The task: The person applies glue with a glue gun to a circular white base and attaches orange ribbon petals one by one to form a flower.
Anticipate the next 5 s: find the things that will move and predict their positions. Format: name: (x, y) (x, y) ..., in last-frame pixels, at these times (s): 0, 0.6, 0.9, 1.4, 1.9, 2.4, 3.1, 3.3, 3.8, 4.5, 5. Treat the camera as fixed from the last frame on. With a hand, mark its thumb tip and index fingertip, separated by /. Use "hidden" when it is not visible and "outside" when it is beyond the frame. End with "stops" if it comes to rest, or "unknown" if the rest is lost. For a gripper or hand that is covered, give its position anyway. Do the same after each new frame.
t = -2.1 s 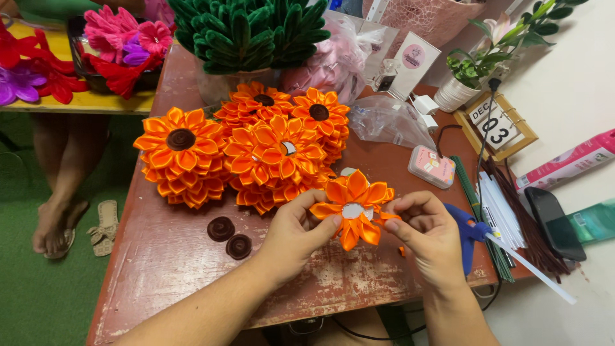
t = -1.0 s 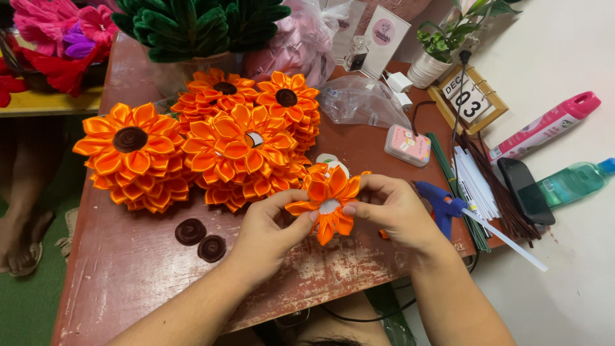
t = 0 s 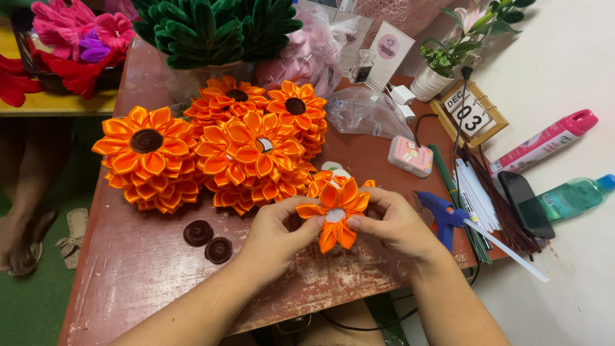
orange ribbon flower with white base: (335, 214) (331, 208) (333, 204) (329, 202) (330, 205) stops
left hand: (323, 219)/(330, 210) (321, 212)/(323, 197) (322, 211)/(321, 190) (324, 213)/(326, 197) (324, 215)/(326, 203) (321, 217)/(324, 208) (319, 214)/(321, 200) stops
right hand: (348, 220)/(341, 205) (338, 210)/(335, 198) (339, 205)/(336, 187) (341, 208)/(334, 184) (341, 211)/(333, 191) (339, 212)/(334, 185) (336, 211)/(330, 188) stops

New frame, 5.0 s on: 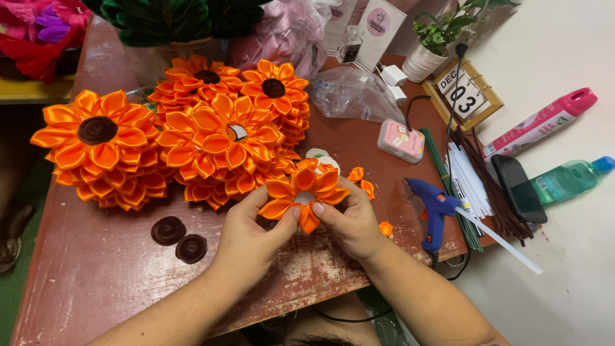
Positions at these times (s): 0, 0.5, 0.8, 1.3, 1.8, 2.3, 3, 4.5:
left hand: (298, 209)/(301, 191) (297, 209)/(301, 192) (298, 209)/(302, 193) (291, 203)/(291, 200) (294, 203)/(294, 198) (294, 204)/(296, 189) (289, 199)/(293, 195) (293, 205)/(294, 178)
right hand: (315, 205)/(309, 181) (316, 205)/(310, 182) (317, 206)/(311, 184) (320, 205)/(311, 180) (312, 207)/(303, 186) (320, 202)/(317, 182) (317, 204)/(311, 183) (363, 236)/(355, 211)

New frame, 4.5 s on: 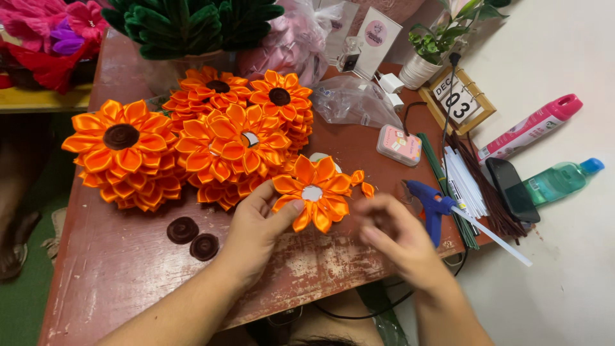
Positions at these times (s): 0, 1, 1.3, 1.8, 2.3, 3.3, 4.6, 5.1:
blue hot glue gun: (433, 202) (429, 236) (392, 260) (383, 252) (380, 254) (431, 205) stops
orange ribbon petal: (384, 228) (384, 228) (384, 228) (384, 228) (384, 228) (384, 228) (322, 216) (322, 217)
left hand: (301, 204)/(301, 180) (310, 213)/(307, 188) (311, 214)/(306, 192) (312, 216)/(308, 196) (313, 216)/(307, 196) (308, 211)/(303, 192) (307, 212)/(305, 198) (308, 215)/(303, 203)
right hand: (366, 232)/(358, 210) (409, 246)/(417, 233) (373, 271)/(368, 252) (364, 261)/(364, 253) (362, 262)/(363, 254) (408, 205)/(420, 209) (327, 214)/(331, 213) (323, 213)/(330, 212)

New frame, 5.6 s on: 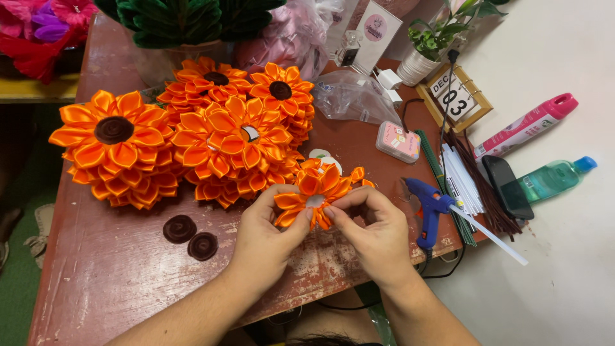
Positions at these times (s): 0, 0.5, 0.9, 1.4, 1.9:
orange ribbon flower with white base: (314, 201) (318, 201) (320, 205) (326, 210) (320, 203)
orange ribbon petal: (324, 215) (328, 222) (326, 222) (329, 229) (327, 227)
left hand: (310, 210)/(305, 196) (314, 212)/(311, 194) (315, 213)/(312, 198) (319, 220)/(321, 205) (314, 211)/(315, 190)
right hand: (327, 210)/(335, 207) (381, 191)/(382, 194) (330, 222)/(329, 197) (332, 221)/(329, 201) (378, 259)/(372, 233)

